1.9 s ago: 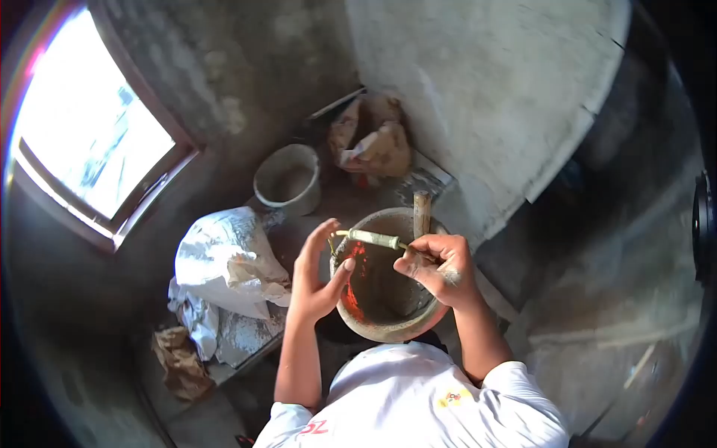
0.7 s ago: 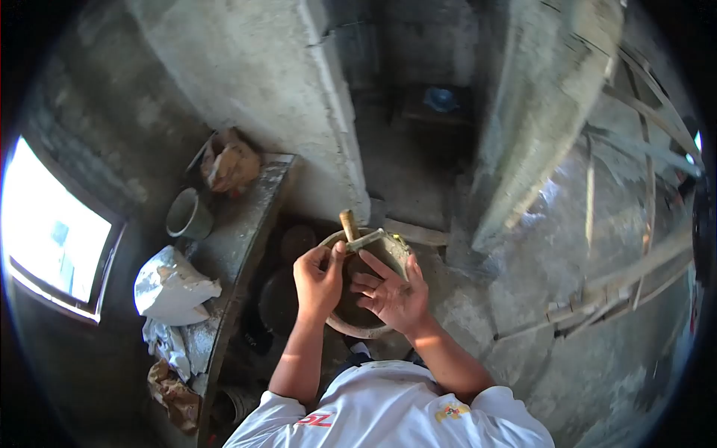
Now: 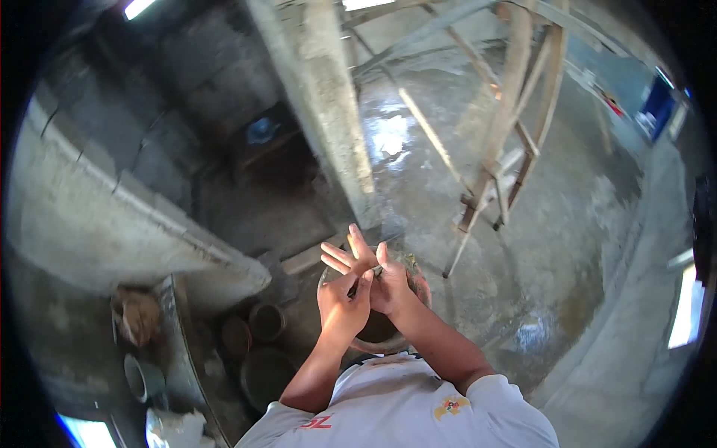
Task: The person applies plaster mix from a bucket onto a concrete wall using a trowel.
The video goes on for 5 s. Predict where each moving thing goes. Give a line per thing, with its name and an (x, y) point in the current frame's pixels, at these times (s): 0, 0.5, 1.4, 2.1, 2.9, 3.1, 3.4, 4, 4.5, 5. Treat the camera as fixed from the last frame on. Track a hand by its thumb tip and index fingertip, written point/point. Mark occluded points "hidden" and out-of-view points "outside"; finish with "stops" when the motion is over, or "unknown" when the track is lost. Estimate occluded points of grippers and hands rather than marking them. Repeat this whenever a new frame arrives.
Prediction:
plaster bucket: (378, 300) (470, 280) (644, 293) (646, 291) (627, 280) (627, 275) (624, 273) (618, 270) (617, 266) (624, 246)
wooden-handled trowel: (366, 277) (488, 236) (651, 286) (653, 290) (635, 282) (635, 279) (631, 279) (627, 274) (625, 272) (631, 252)
left hand: (370, 273)/(363, 285) (491, 269)/(474, 274) (658, 267)/(649, 267) (656, 279)/(651, 273) (639, 267)/(634, 261) (638, 266)/(634, 260) (636, 268)/(633, 260) (625, 261)/(621, 256) (625, 260)/(623, 254) (629, 241)/(626, 235)
right hand: (392, 244)/(345, 227) (528, 255)/(486, 236) (641, 303)/(655, 300) (626, 334)/(631, 341) (633, 285)/(638, 284) (634, 284)/(633, 283) (629, 282)/(629, 283) (623, 273)/(620, 276) (622, 272)/(620, 273) (628, 250)/(626, 252)

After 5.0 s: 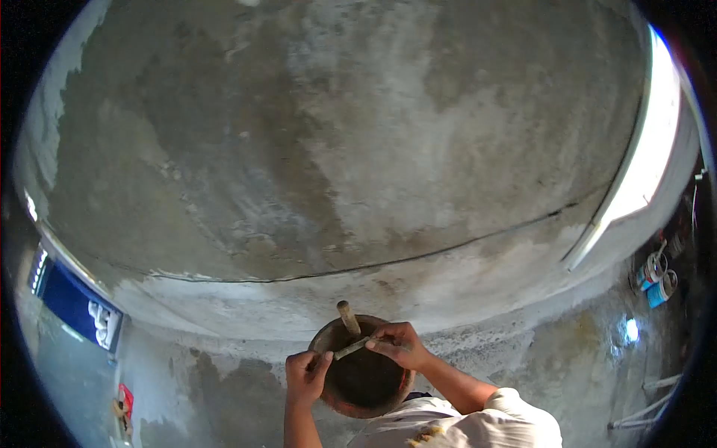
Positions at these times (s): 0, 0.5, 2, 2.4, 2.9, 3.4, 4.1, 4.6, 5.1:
plaster bucket: (363, 366) (276, 361) (315, 408) (362, 425) (389, 411) (355, 405) (341, 405) (345, 399) (342, 384)
wooden-handled trowel: (353, 327) (276, 331) (332, 395) (400, 412) (414, 411) (377, 406) (366, 394) (368, 412) (374, 378)
left hand: (330, 353)/(316, 372) (244, 356)/(242, 354) (274, 380)/(300, 390) (302, 396)/(322, 411) (365, 407)/(361, 397) (324, 408)/(320, 394) (309, 404)/(306, 393) (312, 400)/(311, 385) (306, 388)/(300, 375)
right hand: (368, 347)/(371, 347) (268, 350)/(277, 348) (314, 428)/(314, 425) (362, 424)/(359, 421) (361, 445)/(354, 436) (417, 392)/(403, 373) (384, 401)/(384, 398) (389, 417)/(389, 414) (398, 386)/(397, 383)

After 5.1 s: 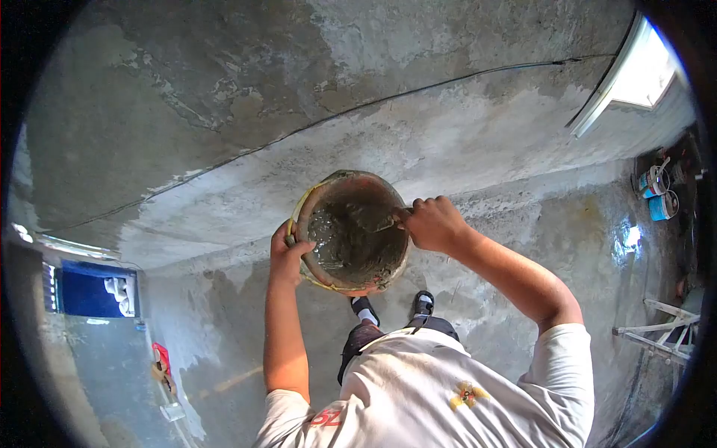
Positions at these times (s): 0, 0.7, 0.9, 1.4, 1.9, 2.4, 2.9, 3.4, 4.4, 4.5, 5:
plaster bucket: (353, 232) (348, 249) (346, 241) (336, 228) (330, 228) (358, 224) (365, 219) (346, 223) (325, 239) stops
wooden-handled trowel: (389, 222) (376, 260) (379, 233) (378, 233) (370, 221) (394, 215) (391, 213) (365, 215) (340, 227) (334, 225) (353, 236)
left hand: (313, 244)/(304, 230) (311, 258)/(304, 244) (307, 252)/(297, 239) (304, 237)/(292, 231) (299, 247)/(292, 237) (325, 220)/(325, 220) (336, 223)/(335, 210) (313, 235)/(312, 219) (292, 242)/(295, 225) (295, 241)/(298, 222) (295, 236)/(299, 220)
right hand: (417, 229)/(416, 226) (396, 256)/(397, 251) (403, 238)/(408, 231) (406, 262)/(395, 269) (364, 257)/(365, 253) (387, 253)/(391, 243) (416, 220)/(429, 196) (385, 219)/(378, 210) (363, 237)/(353, 226) (357, 238)/(346, 226) (381, 238)/(378, 234)

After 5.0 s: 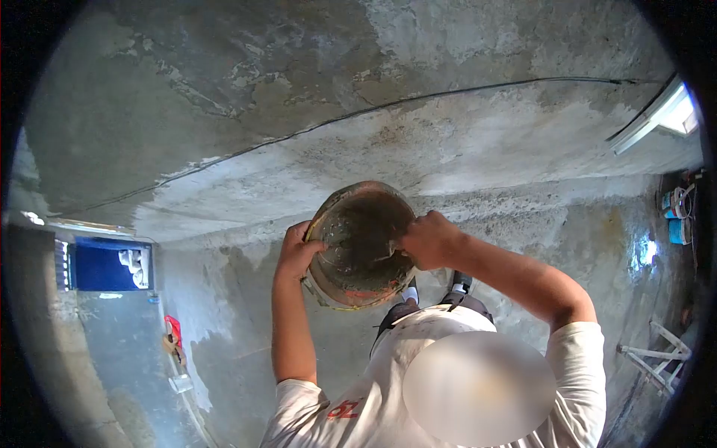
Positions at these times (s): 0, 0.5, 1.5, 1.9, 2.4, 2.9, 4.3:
plaster bucket: (362, 245) (370, 232) (376, 234) (380, 220) (372, 178) (368, 165) (341, 225)
wooden-handled trowel: (389, 250) (401, 237) (388, 251) (400, 228) (422, 175) hidden hidden
left hand: (325, 245)/(330, 225) (337, 234)/(338, 214) (347, 229)/(350, 209) (341, 215)/(339, 207) (325, 187)/(322, 166) (316, 170)/(311, 152) (320, 230)/(316, 217)
right hand: (418, 255)/(415, 249) (423, 236)/(428, 229) (417, 259)/(413, 246) (431, 240)/(438, 243) (491, 206)/(476, 198) unknown

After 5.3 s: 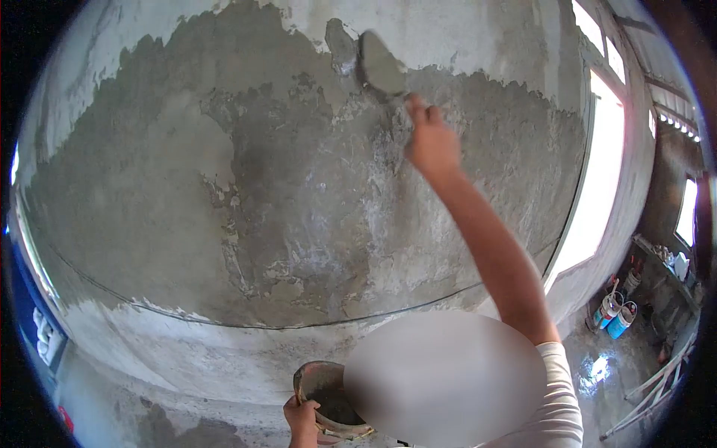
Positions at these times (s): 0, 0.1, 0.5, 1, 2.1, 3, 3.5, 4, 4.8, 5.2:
plaster bucket: (334, 401) (333, 400) (333, 404) (332, 400) (354, 402) (374, 398) (377, 391) (366, 371) (345, 344) (353, 339)
wooden-handled trowel: (394, 85) (380, 111) (372, 79) (367, 197) (374, 404) (381, 420) (383, 412) (409, 360) (411, 245) (428, 83)
left hand: (315, 403)/(312, 395) (316, 405)/(312, 398) (314, 408)/(310, 402) (317, 406)/(314, 398) (333, 408)/(331, 392) (355, 399)/(355, 383) (358, 393)/(358, 377) (335, 371)/(333, 356) (301, 339)/(298, 315) (305, 334)/(301, 308)
right hand: (421, 142)/(415, 101) (399, 159)/(393, 123) (398, 137)/(394, 99) (398, 242)/(392, 203) (395, 400)/(387, 393) (395, 417)/(405, 415) (408, 421)/(400, 412) (440, 371)/(438, 363) (443, 273)/(434, 254) (445, 104)/(445, 109)

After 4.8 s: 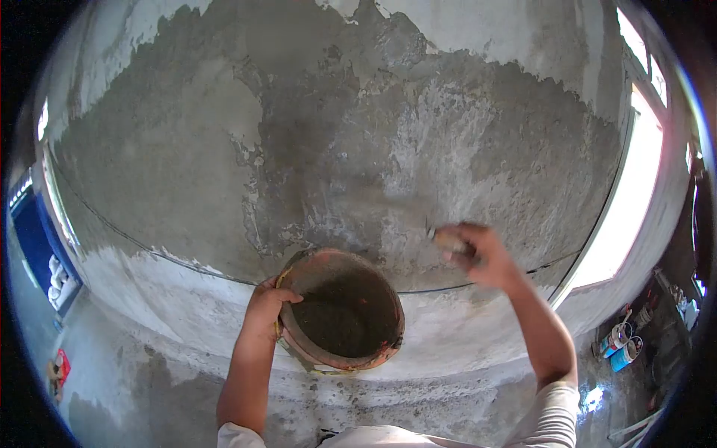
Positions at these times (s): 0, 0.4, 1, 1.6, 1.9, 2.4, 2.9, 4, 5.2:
plaster bucket: (339, 311) (348, 308) (339, 343) (318, 353) (316, 357) (322, 360) (324, 362) (329, 363) (342, 352)
wooden-handled trowel: (419, 223) (455, 66) (448, 61) (401, 62) (409, 125) (469, 125) (427, 112) (395, 280) (373, 348)
left hand: (297, 298)/(300, 275) (302, 294)/(304, 269) (302, 337)/(301, 321) (284, 351)/(281, 336) (284, 353)/(282, 341) (291, 359)/(288, 350) (293, 362)/(290, 349) (302, 364)/(300, 350) (314, 349)/(313, 335)
right hand: (447, 257)/(441, 236) (470, 87)/(472, 94) (464, 83)/(453, 96) (419, 81)/(414, 95) (438, 143)/(436, 158) (484, 146)/(481, 157) (442, 128)/(439, 151) (420, 298)/(417, 291) (401, 361)/(395, 347)

